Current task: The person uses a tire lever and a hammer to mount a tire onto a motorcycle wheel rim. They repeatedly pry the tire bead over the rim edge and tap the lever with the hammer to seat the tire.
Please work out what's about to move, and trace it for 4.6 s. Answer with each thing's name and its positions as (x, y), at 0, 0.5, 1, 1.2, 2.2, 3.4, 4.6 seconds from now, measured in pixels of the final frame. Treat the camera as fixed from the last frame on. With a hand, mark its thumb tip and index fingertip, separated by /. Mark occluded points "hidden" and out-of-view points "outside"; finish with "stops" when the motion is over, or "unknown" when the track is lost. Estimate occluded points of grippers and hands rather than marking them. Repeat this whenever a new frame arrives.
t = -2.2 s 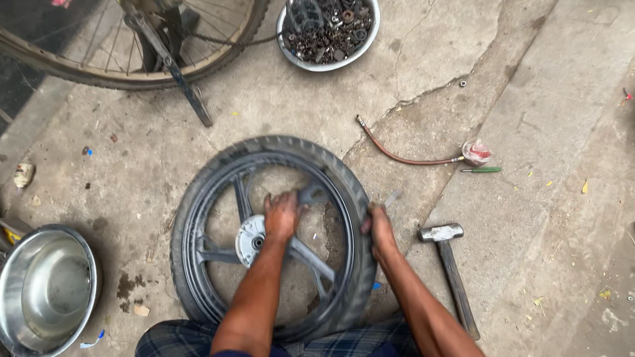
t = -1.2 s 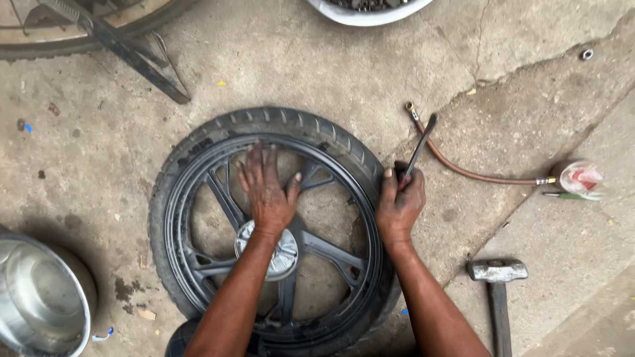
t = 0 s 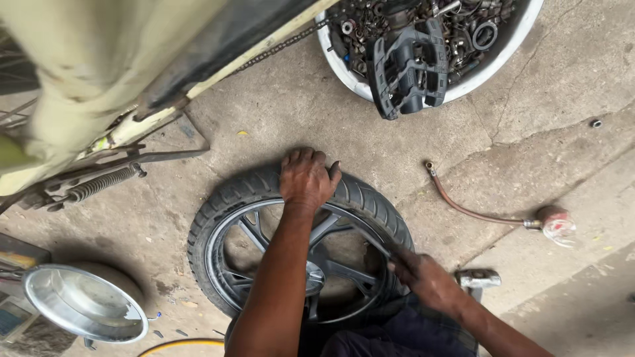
tire lever with dark red handle: (385, 250) (380, 217) (374, 239) (387, 222) (395, 213) (386, 151) (379, 156)
steel hammer with dark handle: (476, 292) (476, 292) (476, 292) (476, 292) hidden (531, 274) (575, 222)
left hand: (336, 166)/(319, 162) (343, 165)/(323, 162) (341, 162)/(324, 164) (342, 160)/(321, 159) (367, 168)/(358, 139) (399, 163)/(390, 154) (393, 163)/(378, 163)
right hand: (393, 260)/(391, 240) (385, 225)/(378, 220) (377, 237)/(378, 221) (386, 236)/(383, 225) (412, 170)/(423, 156) (528, 252)/(521, 244) (535, 173)/(534, 154)

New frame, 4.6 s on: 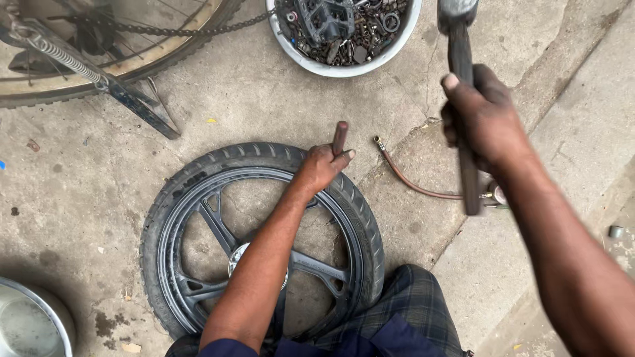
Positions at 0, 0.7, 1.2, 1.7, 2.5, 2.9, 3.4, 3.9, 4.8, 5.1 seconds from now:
tire lever with dark red handle: (336, 151) (330, 149) (325, 139) (342, 155) (357, 170) (358, 172) (368, 180) (371, 181) (364, 185) (365, 189)
steel hammer with dark handle: (463, 94) (393, 171) (441, 236) (452, 254) (448, 139) (490, 97) (473, 113) (458, 151) (473, 107) (457, 142)
left hand: (349, 154)/(337, 160) (343, 155)/(335, 161) (344, 137)/(327, 149) (358, 155)/(339, 166) (369, 173)/(357, 171) (371, 176)/(354, 184) (377, 184)/(361, 184) (378, 186)/(360, 184) (380, 187)/(358, 181) (382, 190)/(361, 177)
right hand: (436, 87)/(442, 92) (389, 164)/(389, 168) (435, 214)/(426, 222) (439, 227)/(434, 233) (442, 103)/(437, 114) (473, 77)/(470, 91) (454, 98)/(454, 104) (439, 135)/(446, 140) (456, 99)/(454, 97) (436, 138)/(436, 135)

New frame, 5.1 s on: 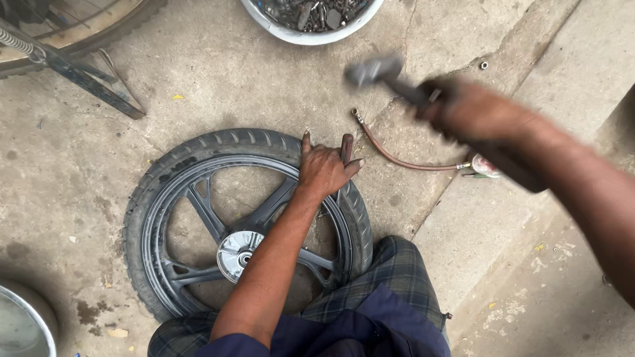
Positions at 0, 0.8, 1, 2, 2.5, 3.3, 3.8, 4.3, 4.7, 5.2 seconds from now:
motorcycle wheel with black tire: (247, 238) (248, 240) (247, 238) (247, 237) (246, 234) (250, 230) (253, 221) (260, 217) (258, 230) (257, 228)
tire lever with dark red handle: (345, 164) (346, 172) (347, 174) (375, 243) (405, 226) (359, 216) (364, 203) (357, 208) (342, 224) (359, 257)
steel hammer with dark handle: (435, 111) (408, 169) (446, 226) (427, 250) stops
left hand: (362, 164)/(341, 152) (367, 176)/(339, 159) (369, 178)/(336, 167) (317, 176)/(303, 131) (341, 169)/(316, 144) (343, 168)/(341, 150) (342, 174)/(346, 149) (338, 175)/(341, 151) (328, 172)/(326, 143) (333, 173)/(329, 141)
right hand: (414, 108)/(414, 105) (391, 173)/(402, 169) (427, 214)/(439, 211) (390, 249)/(394, 244) (417, 247)/(419, 240) (362, 218)/(358, 220) (358, 193)/(355, 154) (356, 196)/(346, 158) (351, 223)/(360, 211) (364, 257)/(354, 245)

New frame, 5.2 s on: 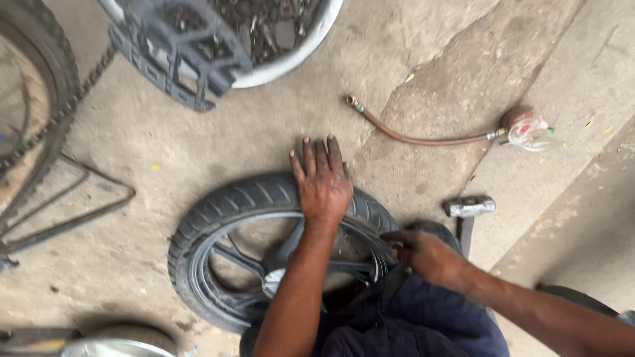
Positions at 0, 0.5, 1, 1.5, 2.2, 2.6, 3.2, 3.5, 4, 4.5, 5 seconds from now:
tire lever with dark red handle: (393, 248) (390, 232) (374, 225) (381, 212) (370, 209) (405, 247) (395, 215) (391, 207) (376, 196) (327, 177) (325, 159)
left hand: (344, 169)/(329, 137) (351, 172)/(342, 144) (347, 167)/(338, 136) (349, 174)/(342, 144) (347, 172)/(330, 136) (345, 172)/(319, 130) (349, 165)/(331, 130) (347, 158)/(333, 126) (270, 149)/(247, 138) (287, 155)/(267, 150) (285, 154)/(269, 147)
right hand: (398, 249)/(386, 234) (397, 240)/(389, 234) (398, 237)/(394, 235) (397, 213)/(375, 200) (379, 209)/(361, 166) (412, 256)/(415, 248) (405, 221)/(387, 187) (401, 207)/(373, 165) (385, 209)/(396, 197) (330, 176)/(329, 144) (313, 141)/(280, 116)

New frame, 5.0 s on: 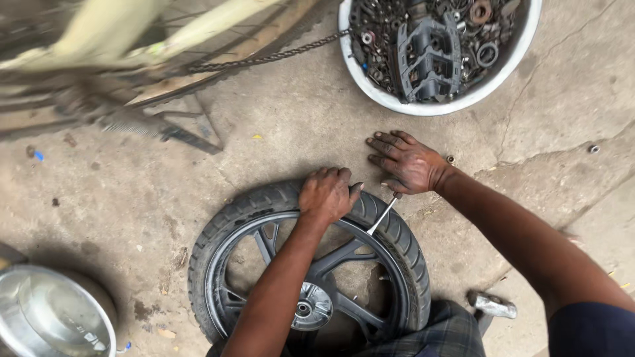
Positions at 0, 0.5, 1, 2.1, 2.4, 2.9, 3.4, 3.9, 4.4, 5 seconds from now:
motorcycle wheel with black tire: (310, 284) (304, 279) (300, 280) (300, 280) (303, 279) (301, 282) (278, 293) (276, 292) (291, 288) (294, 293)
tire lever with dark red handle: (389, 206) (401, 208) (348, 184) (348, 166) (383, 150) (276, 182) (264, 169) (244, 181) (199, 209) (217, 197)
left hand: (357, 186)/(344, 175) (295, 169)/(281, 165) (304, 168)/(289, 170) (265, 176)/(254, 175) (251, 163)/(247, 171) (244, 163)/(237, 165) (224, 180)/(201, 172) (222, 174)/(185, 170) (207, 180)/(181, 167) (219, 219)/(220, 223)
right hand: (386, 187)/(370, 156) (407, 213)/(429, 199) (351, 180)/(368, 156) (331, 146)/(329, 135) (379, 152)/(407, 134) (275, 183)/(280, 162) (233, 157)/(226, 154) (192, 168)/(188, 162) (149, 171)/(154, 166) (146, 168)/(158, 162)

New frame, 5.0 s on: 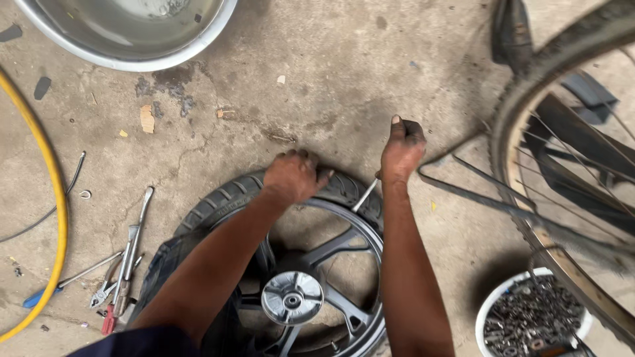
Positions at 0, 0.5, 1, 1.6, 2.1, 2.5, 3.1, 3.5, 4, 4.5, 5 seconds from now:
motorcycle wheel with black tire: (282, 278) (286, 279) (291, 272) (301, 266) (302, 269) (305, 275) (341, 259) (332, 240) (331, 240) (331, 237) (310, 212)
tire lever with dark red handle: (373, 185) (371, 190) (413, 327) outside outside outside (418, 346) outside outside outside (344, 352)
left hand: (330, 173)/(310, 160) (331, 181)/(311, 162) (326, 157)/(309, 144) (328, 278)/(345, 246) (308, 285)/(318, 238) (302, 279)/(312, 236) (345, 254)/(336, 213) (341, 251)/(330, 208) (344, 258)/(333, 214) (339, 258)/(330, 215) (247, 172)/(226, 131)
right hand: (397, 109)/(397, 115) (384, 116)/(390, 115) (488, 324)/(484, 315) outside outside outside (411, 347)/(410, 342) outside outside outside (337, 354)/(354, 348)

